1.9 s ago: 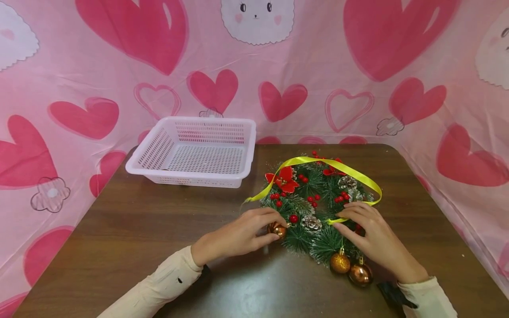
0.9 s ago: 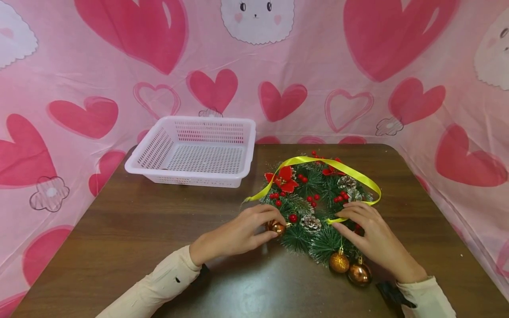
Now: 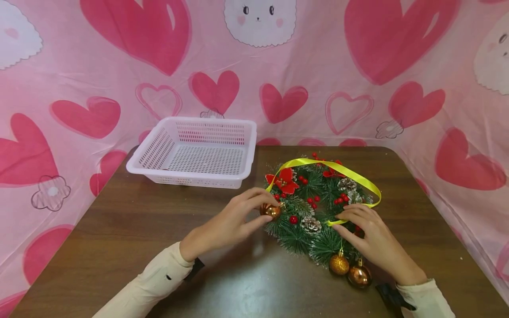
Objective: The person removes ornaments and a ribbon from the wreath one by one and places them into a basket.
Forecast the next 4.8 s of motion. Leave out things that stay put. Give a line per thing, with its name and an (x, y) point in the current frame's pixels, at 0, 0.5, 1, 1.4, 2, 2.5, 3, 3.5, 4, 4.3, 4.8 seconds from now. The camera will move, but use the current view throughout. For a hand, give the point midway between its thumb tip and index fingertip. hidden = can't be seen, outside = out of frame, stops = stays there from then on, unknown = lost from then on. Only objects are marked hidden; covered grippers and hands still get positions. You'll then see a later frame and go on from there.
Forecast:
small shiny copper bauble: (271, 211) (258, 194) (239, 175) (219, 160) (214, 156) (213, 155) (209, 160) (210, 164) (231, 159) stops
left hand: (276, 214) (263, 196) (242, 178) (219, 160) (213, 156) (210, 156) (209, 159) (210, 163) (209, 164) (209, 165) (234, 174)
right hand: (337, 226) (337, 226) (338, 225) (338, 226) (338, 225) (338, 226) (338, 225) (337, 225) (338, 225) (337, 224) (364, 218)

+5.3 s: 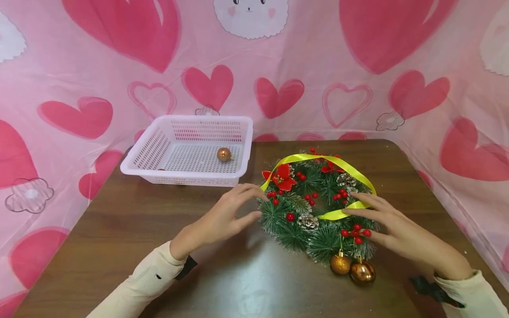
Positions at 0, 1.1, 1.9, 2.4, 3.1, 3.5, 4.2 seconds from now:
glittery gold bauble: (340, 264) (340, 264) (316, 244) (316, 245) (311, 246) (313, 242) (320, 235)
green Christmas wreath: (316, 208) (312, 197) stops
left hand: (265, 209) (298, 244) (319, 250) (318, 249) (313, 253) (315, 246) (322, 238)
right hand: (358, 225) (340, 211) (337, 209) (337, 210) (335, 210) (337, 211) (339, 211)

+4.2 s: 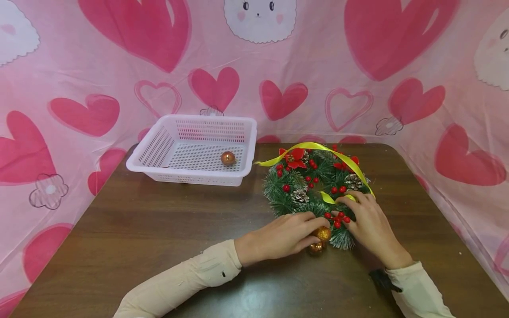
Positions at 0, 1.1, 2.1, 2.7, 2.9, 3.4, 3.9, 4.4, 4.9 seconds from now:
glittery gold bauble: (323, 234) (330, 213) (324, 203) (323, 209) (320, 212) (322, 212) (328, 212) (323, 199) (316, 187)
left hand: (326, 237) (330, 213) (322, 201) (322, 205) (323, 211) (327, 215) (331, 212) (326, 199) (318, 187)

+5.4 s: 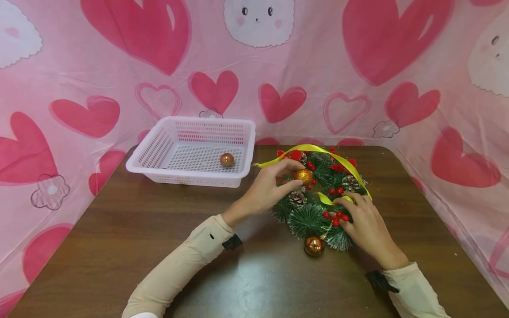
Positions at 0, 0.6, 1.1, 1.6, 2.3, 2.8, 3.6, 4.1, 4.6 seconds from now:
glittery gold bauble: (304, 178) (288, 160) (279, 157) (250, 156) (222, 153) (218, 155) (217, 160) (225, 170) (225, 170)
left hand: (305, 177) (289, 158) (276, 156) (249, 156) (220, 152) (218, 153) (217, 158) stops

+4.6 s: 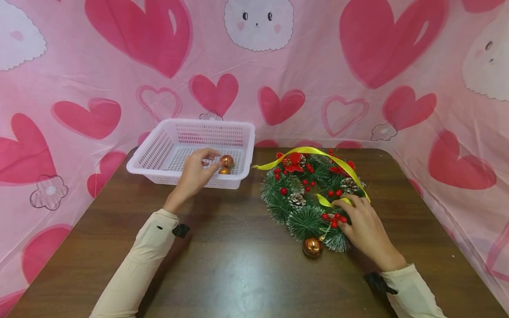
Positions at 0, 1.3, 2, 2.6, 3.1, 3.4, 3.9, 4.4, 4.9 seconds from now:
large shiny copper bauble: (312, 247) (312, 247) (312, 247) (312, 247) (315, 246) (318, 254) (318, 258) (326, 254) (332, 253)
left hand: (219, 159) (260, 185) (287, 216) (306, 243) (322, 253) (321, 259) (321, 264) (330, 258) (335, 256)

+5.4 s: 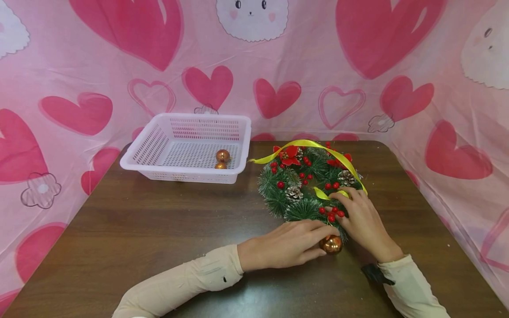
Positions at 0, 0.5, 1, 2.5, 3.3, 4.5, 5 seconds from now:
large shiny copper bauble: (331, 243) (331, 229) (335, 210) (340, 196) (320, 167) (280, 147) (250, 151)
left hand: (335, 247) (334, 231) (336, 210) (336, 195) (318, 166) (282, 145) (251, 150)

